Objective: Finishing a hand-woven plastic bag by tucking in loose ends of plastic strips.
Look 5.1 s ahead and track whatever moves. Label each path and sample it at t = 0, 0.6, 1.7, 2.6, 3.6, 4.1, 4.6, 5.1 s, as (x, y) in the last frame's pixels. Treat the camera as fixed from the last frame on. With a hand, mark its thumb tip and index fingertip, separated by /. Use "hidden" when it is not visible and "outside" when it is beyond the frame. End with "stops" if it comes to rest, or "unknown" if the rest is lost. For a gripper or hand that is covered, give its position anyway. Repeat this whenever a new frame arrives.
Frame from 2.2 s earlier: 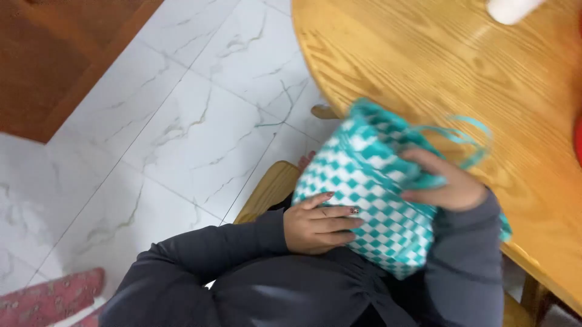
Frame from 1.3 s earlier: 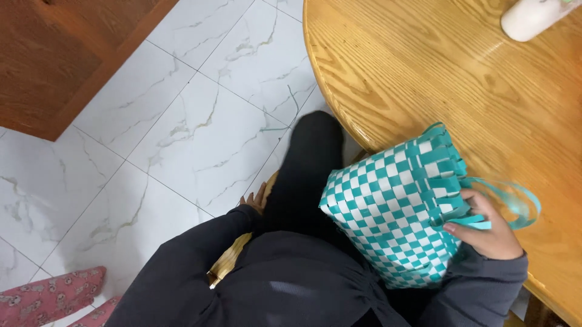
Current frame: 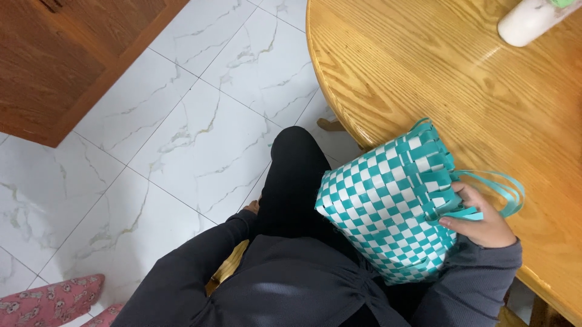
teal and white woven bag: (393, 203) (391, 202) (396, 204) (429, 214) (417, 212) (413, 214) (410, 215) (406, 213)
left hand: (274, 213)/(266, 189) (275, 211)/(267, 191) (274, 213)/(263, 199) (279, 211)/(269, 185) (252, 221)/(260, 219) (391, 216)/(398, 203) (424, 221)/(421, 220) (413, 222)/(418, 219)
right hand: (438, 219)/(439, 195) (438, 218)/(439, 196) (442, 220)/(442, 196) (489, 241)/(496, 198) (476, 242)/(479, 202) (423, 215)/(431, 183) (458, 222)/(427, 176) (427, 206)/(421, 178)

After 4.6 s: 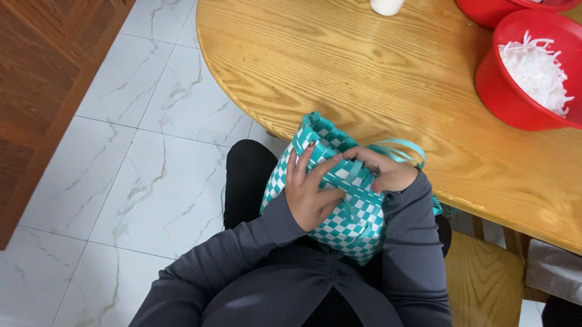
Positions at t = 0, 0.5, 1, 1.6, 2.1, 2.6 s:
left hand: (346, 194)/(344, 194) (340, 198)/(343, 194) (339, 199)/(339, 196) (351, 205)/(354, 200) (346, 191)/(338, 205) (343, 191)/(334, 207)
right hand: (372, 184)/(340, 153) (349, 180)/(337, 157) (359, 185)/(346, 162) (385, 178)/(375, 162) (385, 178)/(373, 158) (379, 180)/(369, 164)

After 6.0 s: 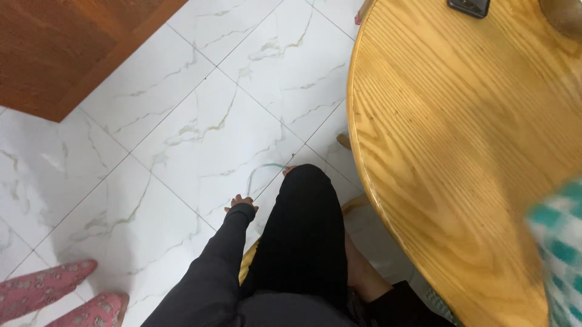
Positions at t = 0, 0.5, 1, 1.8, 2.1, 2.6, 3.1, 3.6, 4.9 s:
teal and white woven bag: hidden hidden (525, 222) (564, 233) (563, 233) (554, 227) (560, 226) stops
left hand: (258, 206)/(252, 200) (250, 218)/(243, 213) (260, 217)/(253, 209) (345, 173)/(349, 155) (374, 161)/(392, 155) (411, 145)/(409, 131) stops

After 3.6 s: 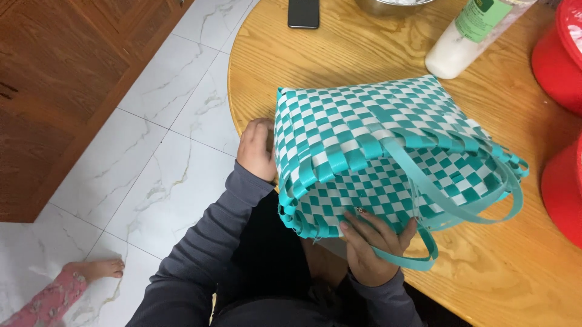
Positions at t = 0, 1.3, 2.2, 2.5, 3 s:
teal and white woven bag: (386, 154) (385, 156) (386, 153) (406, 165) (441, 184)
left hand: (279, 137)/(276, 125) (280, 136)/(276, 125) (271, 140)/(274, 133) (274, 139)/(276, 132) (268, 173)/(261, 154)
right hand: (352, 222)/(340, 223) (356, 219)/(342, 222) (365, 222)/(344, 221) (376, 221)/(363, 218) (356, 272)/(352, 226)

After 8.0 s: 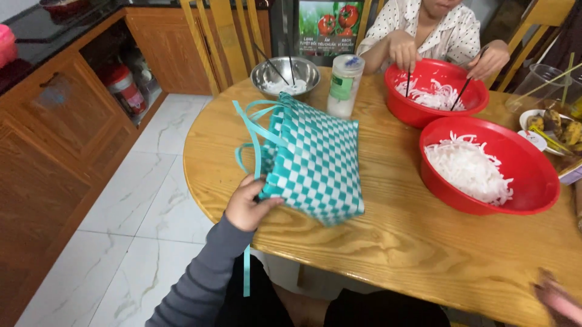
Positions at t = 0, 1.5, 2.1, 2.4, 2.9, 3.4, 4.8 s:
teal and white woven bag: (314, 159) outside (362, 322) outside outside outside (331, 322)
loose teal plastic strip: (256, 173) (307, 263) (348, 168) (396, 219) (396, 207) (407, 190) (381, 201)
left hand: (283, 201)/(275, 193) outside/(300, 285) (318, 182)/(332, 167) (377, 205)/(390, 210) (407, 216)/(401, 222) (392, 211)/(413, 206) (297, 284)/(284, 259)
right hand: outside/(550, 302) outside/(350, 305) outside outside outside outside (320, 282)/(329, 257)

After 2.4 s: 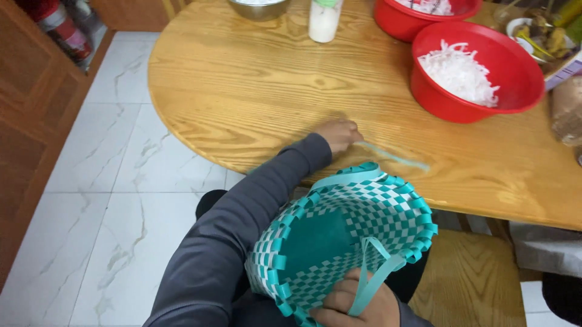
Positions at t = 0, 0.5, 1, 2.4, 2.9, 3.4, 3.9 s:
teal and white woven bag: (338, 243) (348, 245) (348, 248) (315, 241) (312, 230) stops
loose teal plastic strip: (368, 145) (368, 129) (377, 115) (354, 104) stops
left hand: (349, 136)/(362, 139) (379, 138)/(374, 146) (364, 140)/(383, 131) (276, 214)/(259, 193) (282, 203)/(277, 175) (281, 205)/(276, 182) (283, 208)/(277, 187)
right hand: (314, 325)/(305, 306) (319, 319)/(310, 303) (319, 321)/(308, 306) (299, 207)/(305, 180) (296, 197)/(295, 184) (373, 194)/(372, 169) (350, 200)/(356, 171)

